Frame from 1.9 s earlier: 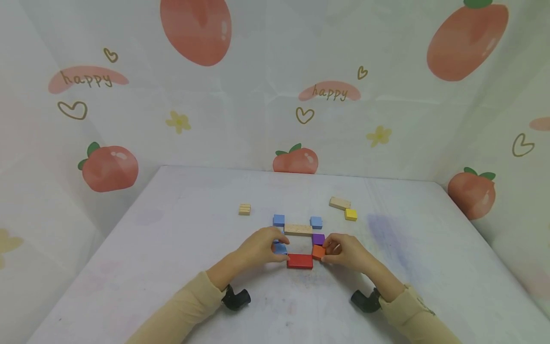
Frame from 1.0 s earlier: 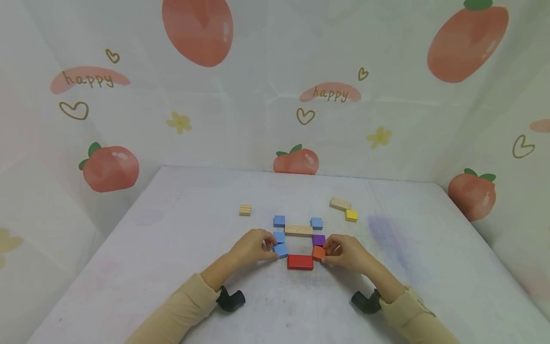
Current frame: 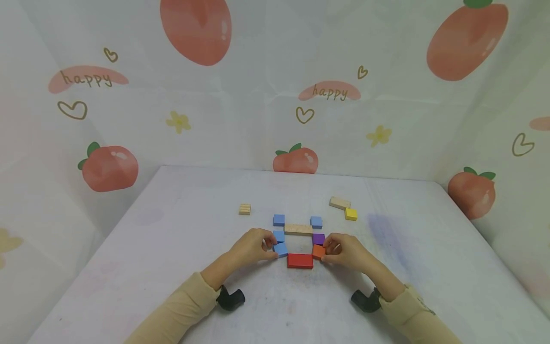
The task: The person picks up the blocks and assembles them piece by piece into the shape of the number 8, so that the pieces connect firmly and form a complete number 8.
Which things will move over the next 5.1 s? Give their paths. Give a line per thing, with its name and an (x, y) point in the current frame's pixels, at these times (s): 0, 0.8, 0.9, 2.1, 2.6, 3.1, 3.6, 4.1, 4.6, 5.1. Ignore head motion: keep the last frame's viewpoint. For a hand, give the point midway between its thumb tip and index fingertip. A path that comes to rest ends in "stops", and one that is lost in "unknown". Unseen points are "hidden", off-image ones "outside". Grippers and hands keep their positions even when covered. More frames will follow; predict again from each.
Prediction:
left hand: (274, 254) (271, 244) (271, 241) stops
right hand: (322, 257) (322, 257) (322, 257) (343, 228) (350, 225) (357, 217) (355, 216) stops

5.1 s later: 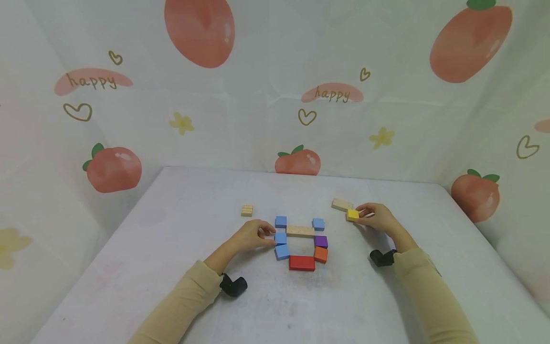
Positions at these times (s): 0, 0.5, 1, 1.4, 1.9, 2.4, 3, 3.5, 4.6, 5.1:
yellow square block: (352, 215) (345, 213) (335, 211) (328, 211) (324, 211) (320, 211) (318, 212) stops
right hand: (355, 217) (347, 215) (337, 213) (331, 212) (326, 212) (323, 212) stops

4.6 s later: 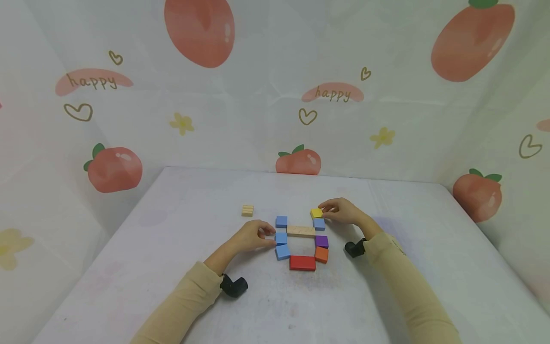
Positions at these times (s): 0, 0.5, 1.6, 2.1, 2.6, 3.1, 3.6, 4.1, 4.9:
small square wooden block: (247, 210) (247, 210) (247, 210) (247, 210) (247, 210) (247, 210) (248, 211) (248, 208) (266, 205)
left hand: (273, 241) (273, 240) (263, 228) (241, 212) (239, 212) (240, 210) (241, 210) (241, 207) (262, 202)

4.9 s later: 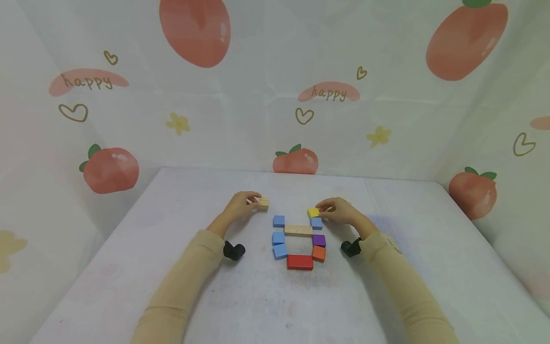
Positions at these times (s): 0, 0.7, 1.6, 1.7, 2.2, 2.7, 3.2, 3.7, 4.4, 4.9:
small square wooden block: (263, 204) (275, 205) (280, 209) stops
left hand: (259, 201) (270, 204) (275, 208) stops

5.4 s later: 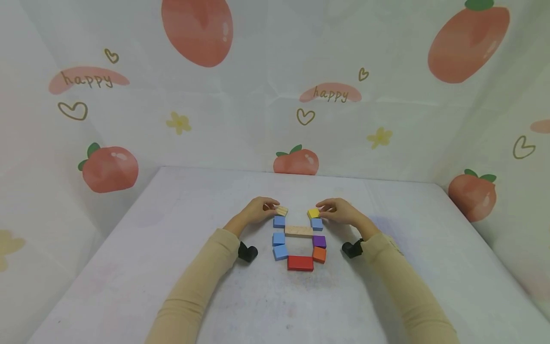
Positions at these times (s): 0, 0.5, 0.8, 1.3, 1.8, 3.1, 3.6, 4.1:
rectangular wooden block: hidden (340, 205) (340, 205) (340, 205) (340, 205) (338, 204) (331, 199) (324, 198)
right hand: (317, 212) (332, 204) (342, 202) (345, 204) (345, 207) (344, 206) (338, 201) (330, 200)

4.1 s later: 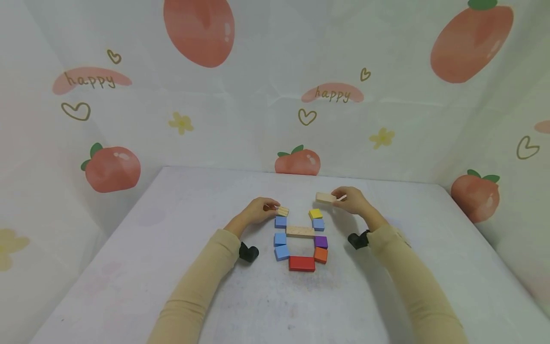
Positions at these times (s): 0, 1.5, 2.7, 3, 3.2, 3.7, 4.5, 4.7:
rectangular wooden block: (326, 198) (305, 200) (299, 204) stops
right hand: (332, 200) (310, 201) (303, 205) stops

